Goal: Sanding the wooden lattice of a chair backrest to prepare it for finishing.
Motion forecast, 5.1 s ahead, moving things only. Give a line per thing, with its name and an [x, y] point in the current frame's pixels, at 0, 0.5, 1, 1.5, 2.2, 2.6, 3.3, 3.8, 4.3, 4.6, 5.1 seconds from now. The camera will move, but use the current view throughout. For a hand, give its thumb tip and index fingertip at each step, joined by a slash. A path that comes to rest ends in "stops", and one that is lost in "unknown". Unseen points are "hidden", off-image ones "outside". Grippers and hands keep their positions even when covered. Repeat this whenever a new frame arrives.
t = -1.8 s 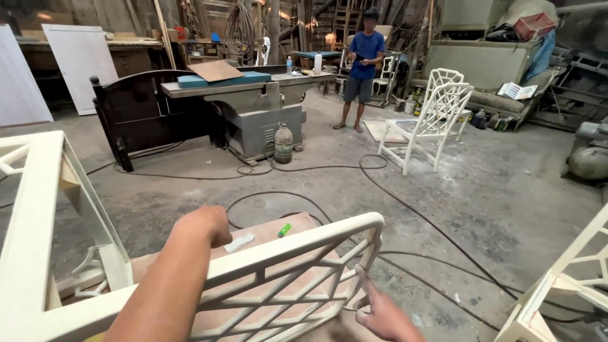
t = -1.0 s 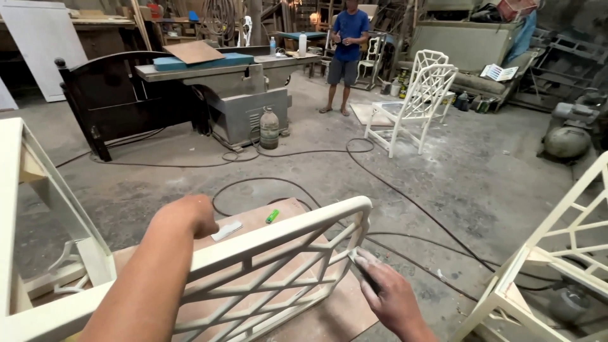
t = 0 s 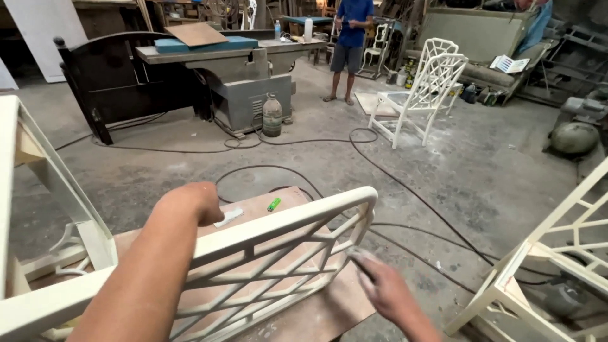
folded gray sandpaper: [360, 263] [342, 250] [342, 248] [341, 256] [345, 251] [345, 250] [343, 253] [343, 252] [344, 250] [366, 262] [351, 262]
left hand: [213, 216]/[207, 217] [220, 220]/[211, 218] [216, 222]/[209, 219] [218, 222]/[211, 219] [222, 227]/[212, 224] [224, 231]/[212, 229] [225, 231]/[208, 232] [223, 232]/[209, 233] [222, 232]/[212, 229] [226, 229]/[209, 234] [227, 228]/[210, 232]
right hand: [362, 272]/[352, 252] [343, 263]/[335, 242] [345, 259]/[337, 244] [338, 269]/[333, 246] [344, 261]/[338, 240] [342, 268]/[342, 245] [339, 264]/[340, 242] [338, 267]/[339, 244] [338, 269]/[336, 244] [356, 280]/[359, 260] [347, 263]/[348, 267]

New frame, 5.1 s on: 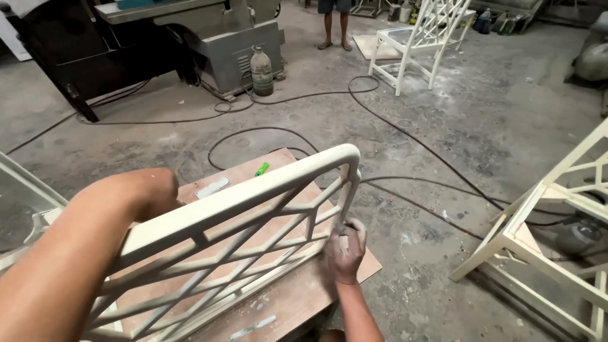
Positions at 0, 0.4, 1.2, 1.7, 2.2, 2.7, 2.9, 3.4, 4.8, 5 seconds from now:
folded gray sandpaper: [343, 229] [338, 222] [343, 215] [343, 223] [340, 224] [344, 237] [335, 239] [332, 222] [332, 225] [341, 238]
left hand: [181, 211]/[164, 217] [185, 210]/[168, 218] [183, 218]/[168, 220] [175, 220]/[169, 218] [165, 216]/[165, 229] [190, 231]/[167, 226] [180, 221]/[174, 217] [179, 221]/[177, 207] [174, 214]/[169, 226] [173, 215]/[173, 224]
right hand: [338, 231]/[340, 234] [337, 219]/[338, 227] [339, 218]/[342, 221] [338, 217]/[340, 228] [338, 221]/[337, 225] [341, 234]/[348, 221] [331, 225]/[339, 213] [328, 240]/[324, 217] [331, 238]/[326, 212] [336, 249]/[329, 224]

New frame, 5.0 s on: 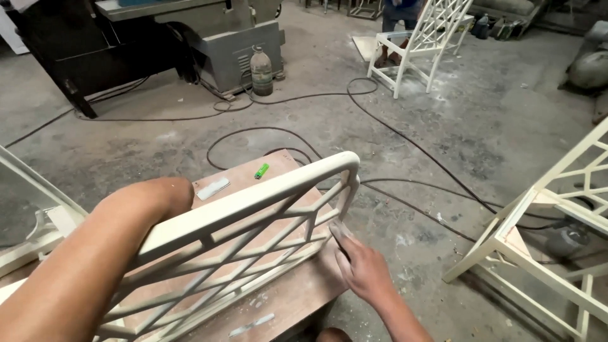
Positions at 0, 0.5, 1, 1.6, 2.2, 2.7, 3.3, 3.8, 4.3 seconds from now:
folded gray sandpaper: [339, 237] [330, 218] [325, 219] [320, 229] [321, 226] [327, 230] [332, 220] [347, 234] [369, 245]
left hand: [181, 212]/[180, 221] [182, 213]/[180, 214] [186, 196]/[182, 201] [180, 213]/[179, 224] [185, 214]/[182, 224] [186, 214]/[184, 222] [191, 210]/[188, 215] unknown
right hand: [335, 247]/[328, 223] [325, 228]/[321, 209] [316, 231]/[317, 212] [314, 238]/[318, 216] [321, 237]/[321, 217] [324, 239]/[323, 219] [328, 239]/[323, 209] [352, 240]/[350, 240] [371, 239]/[365, 237]

